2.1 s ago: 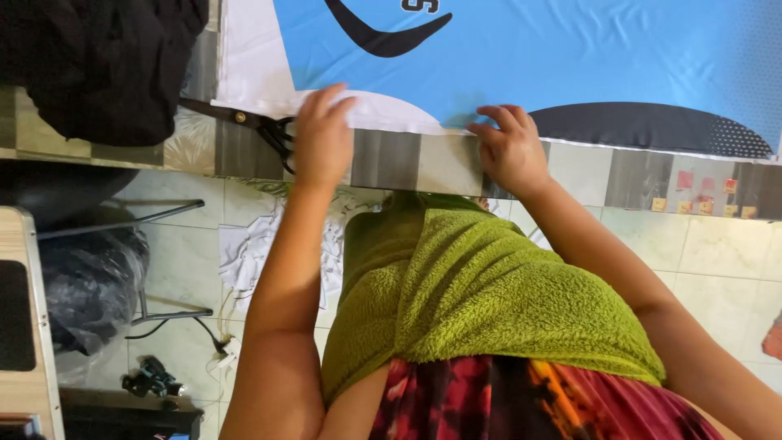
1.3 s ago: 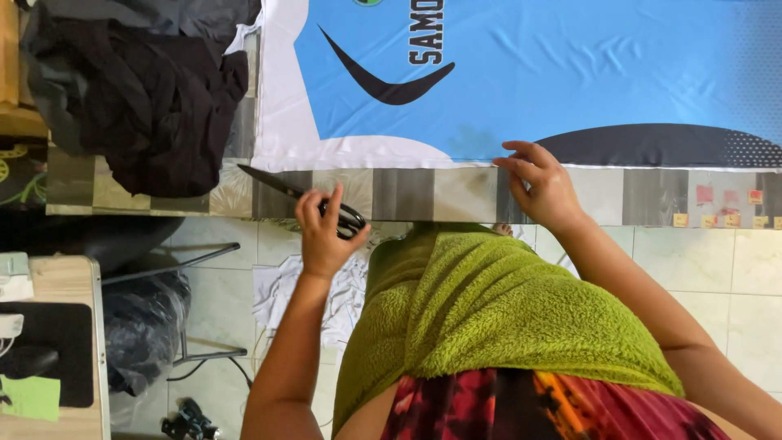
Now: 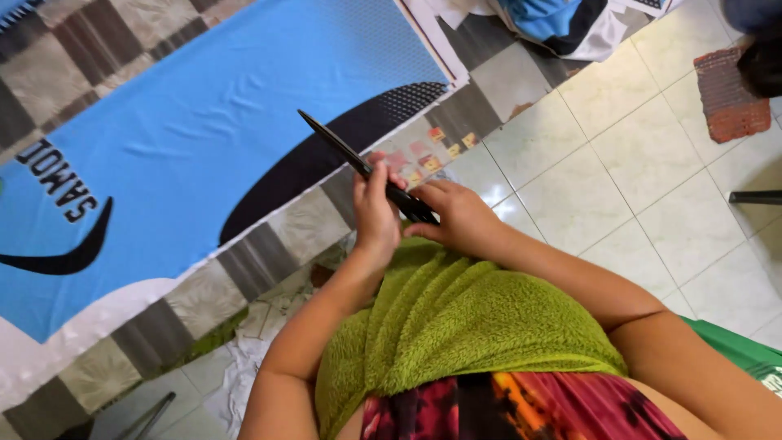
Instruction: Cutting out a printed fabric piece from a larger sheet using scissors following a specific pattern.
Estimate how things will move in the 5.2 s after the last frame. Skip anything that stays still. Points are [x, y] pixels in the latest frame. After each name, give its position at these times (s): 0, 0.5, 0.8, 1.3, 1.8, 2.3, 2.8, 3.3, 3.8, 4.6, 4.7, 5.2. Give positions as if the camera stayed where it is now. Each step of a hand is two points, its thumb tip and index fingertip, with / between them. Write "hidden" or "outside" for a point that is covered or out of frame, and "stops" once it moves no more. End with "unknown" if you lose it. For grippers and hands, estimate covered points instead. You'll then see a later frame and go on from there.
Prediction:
black tailor's scissors: [364, 169] [478, 117] [515, 104] [510, 128] [518, 103] [532, 127] [533, 131] [525, 123] [492, 110] [479, 115] [480, 108] [465, 83]
blue printed jersey fabric: [195, 153] [195, 153] [212, 147] [213, 149] [214, 143] [219, 142] [222, 140] [223, 138] [221, 144] [225, 143] stops
left hand: [380, 163]/[381, 155] [473, 114]/[482, 98] [435, 97]/[432, 86] [429, 92]/[428, 87] [444, 101]/[438, 90] [449, 97]/[444, 85] [443, 80]/[440, 79] [444, 101]/[443, 83] [443, 93]/[443, 89] [441, 88]/[439, 85] stops
right hand: [405, 232]/[413, 198] [472, 189]/[473, 173] [512, 165]/[517, 157] [522, 177]/[521, 181] [530, 154]/[528, 155] [549, 168]/[545, 177] [551, 170]/[544, 177] [541, 156]/[539, 172] [507, 151]/[508, 167] [492, 164]/[505, 171] [492, 152]/[502, 165] [476, 125]/[488, 146]

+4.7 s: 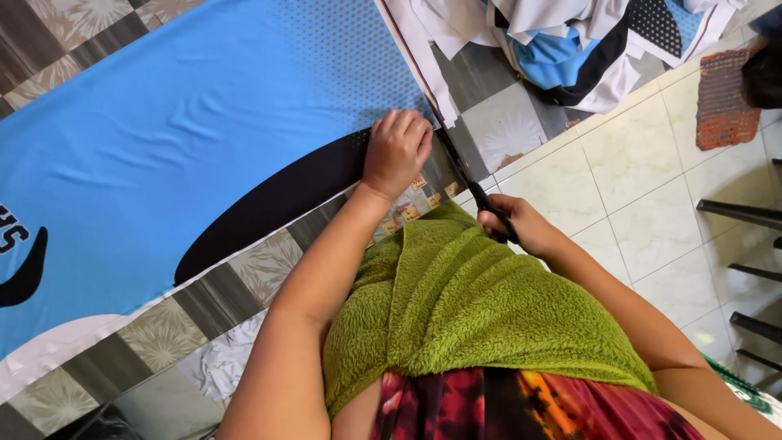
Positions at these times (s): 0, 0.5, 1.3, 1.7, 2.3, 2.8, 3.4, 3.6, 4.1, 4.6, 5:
black tailor's scissors: [467, 175] [454, 151] [441, 131] [442, 137] [437, 119] [426, 95] [424, 91] [424, 94] [416, 74] [410, 64] [410, 56]
right hand: [473, 217]/[483, 227] [460, 191]/[471, 209] [450, 175]/[462, 190] [448, 183]/[462, 194] [442, 159]/[453, 171] [428, 135]/[440, 150] [428, 137]/[441, 150] [428, 142]/[443, 152] [422, 112]/[436, 128] [416, 105]/[431, 120] [419, 95]/[435, 108]

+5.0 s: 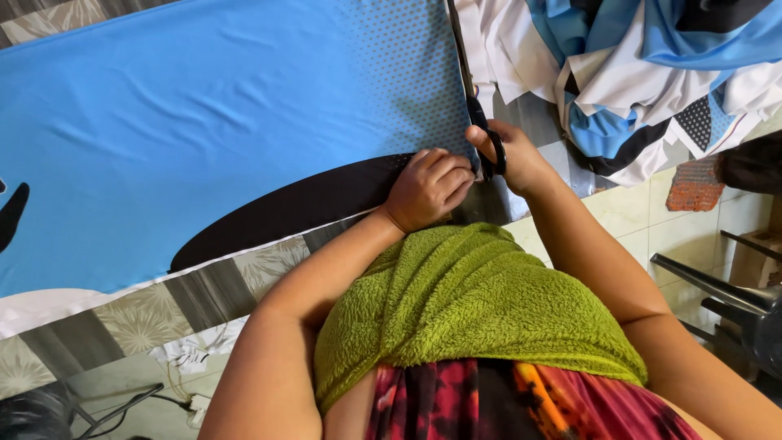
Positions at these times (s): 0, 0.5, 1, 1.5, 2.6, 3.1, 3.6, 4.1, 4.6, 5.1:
black tailor's scissors: [470, 88] [468, 84] [469, 85] [464, 69] [459, 51] [460, 41] [462, 34] [558, 70] [641, 145] [526, 182]
blue printed jersey fabric: [205, 134] [207, 134] [207, 134] [207, 135] [205, 135] [205, 136] [203, 135] [191, 157] stops
white fabric strip with red line: hidden hidden hidden hidden hidden hidden hidden [477, 77] [488, 111] [343, 292]
left hand: [474, 179]/[469, 177] [473, 179]/[469, 176] [475, 179]/[470, 176] [475, 181]/[469, 177] [474, 180]/[469, 176] [473, 179]/[470, 178] [473, 178]/[468, 177] [485, 159]/[477, 153] [515, 180]/[517, 168] [357, 319]/[350, 310]
right hand: [470, 130]/[479, 144] [466, 127]/[473, 139] [465, 127]/[474, 146] [461, 104]/[468, 125] [450, 80]/[455, 104] [455, 65]/[462, 92] [454, 57]/[470, 87] [539, 136]/[549, 142] [617, 216]/[614, 212] [544, 240]/[553, 235]

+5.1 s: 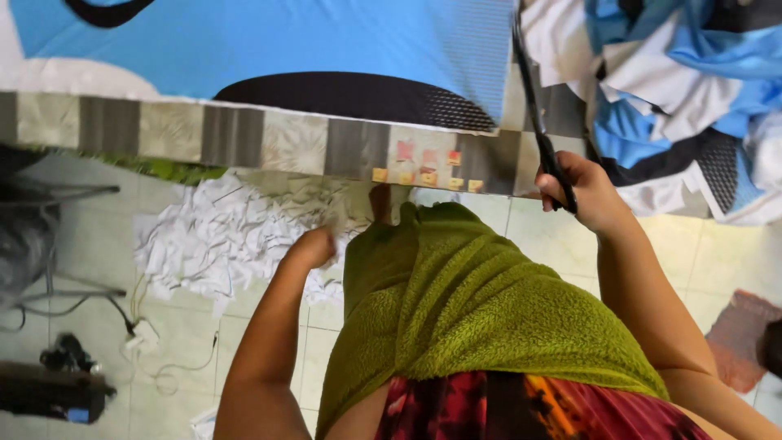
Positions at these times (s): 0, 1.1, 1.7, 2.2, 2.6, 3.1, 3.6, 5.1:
black tailor's scissors: [535, 112] [241, 167] [175, 147] [148, 132] [141, 131] [154, 126] [142, 109] [143, 101]
blue printed jersey fabric: [257, 43] [257, 43] [260, 41] [257, 44] [255, 46] [261, 44] [237, 37] [239, 41]
left hand: [334, 250]/[332, 242] [134, 119]/[128, 105] [122, 101]/[122, 102] [117, 103]/[115, 102] [116, 104]/[114, 104] [124, 106]/[119, 103] [116, 106]/[115, 105] [110, 95]/[107, 96]
right hand: [534, 178]/[545, 185] [259, 187]/[286, 202] [188, 167]/[217, 187] [152, 152]/[187, 172] [147, 153]/[185, 171] [166, 151]/[195, 166] [153, 137]/[188, 152] [151, 119]/[178, 141]

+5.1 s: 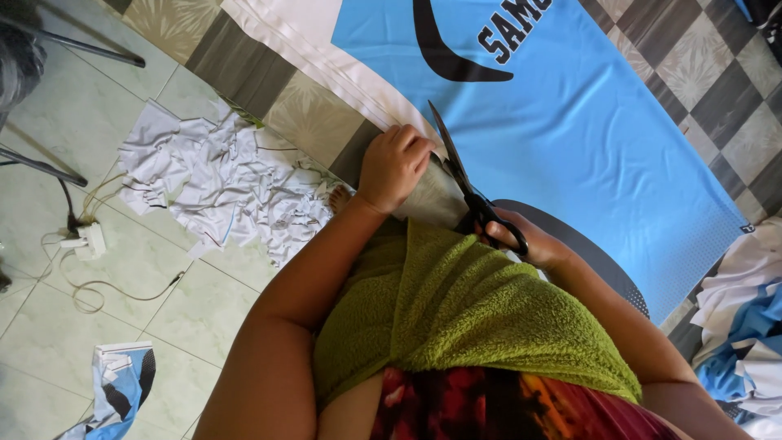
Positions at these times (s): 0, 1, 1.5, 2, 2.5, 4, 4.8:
black tailor's scissors: [463, 180] [472, 175] [457, 155] [453, 145] [445, 133] [408, 89] [385, 75]
blue printed jersey fabric: [538, 147] [538, 144] [537, 138] [536, 138] [541, 132] [529, 126] [529, 126]
left hand: [426, 145]/[428, 149] [423, 147]/[425, 150] [426, 146]/[425, 150] [424, 147]/[427, 153] [421, 149]/[424, 153] [417, 154]/[417, 159] [415, 158]/[416, 162]
right hand: [483, 221]/[468, 232] [491, 218]/[498, 227] [481, 194]/[486, 206] [475, 187]/[491, 198] [470, 174]/[488, 183] [438, 134]/[463, 132] [414, 119]/[445, 119]

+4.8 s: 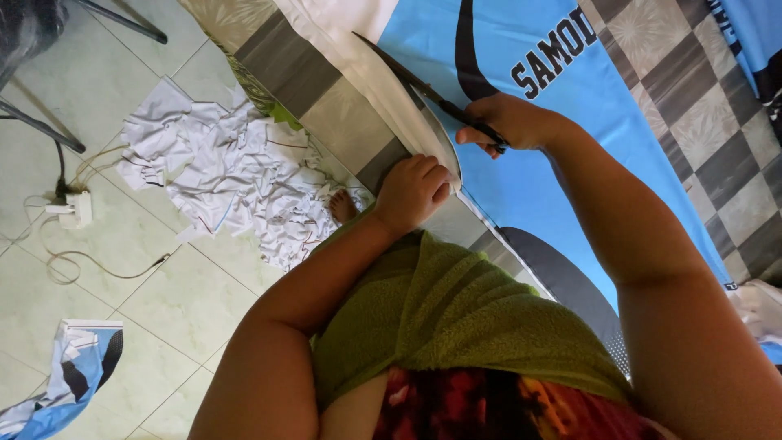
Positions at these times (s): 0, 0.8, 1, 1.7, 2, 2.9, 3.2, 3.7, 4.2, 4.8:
black tailor's scissors: [430, 94] [394, 67] [377, 59] [334, 34] [323, 46] [552, 215] [536, 216] [495, 146] [431, 143] [367, 159]
blue printed jersey fabric: [550, 169] [550, 169] [550, 169] [550, 169] [550, 169] [550, 169] [550, 169] [524, 161] [526, 174] [519, 169]
curved white fabric offcut: [391, 98] [373, 94] [363, 94] [351, 110] [326, 135] hidden hidden hidden hidden hidden
left hand: [444, 177]/[444, 180] [434, 188]/[439, 191] [431, 191]/[435, 191] [401, 216]/[402, 214] [361, 246]/[355, 243] [349, 161]/[360, 146] [346, 69]/[364, 59] [348, 3]/[342, 18] outside/[339, 9] [332, 9]/[331, 7]
right hand: [451, 139]/[479, 144] [416, 110]/[452, 116] [401, 101]/[434, 103] [367, 87]/[395, 82] [341, 96]/[383, 98] [523, 264]/[545, 258] [507, 265]/[528, 257] [444, 186]/[459, 188] [381, 189]/[397, 192] [331, 211]/[348, 215]

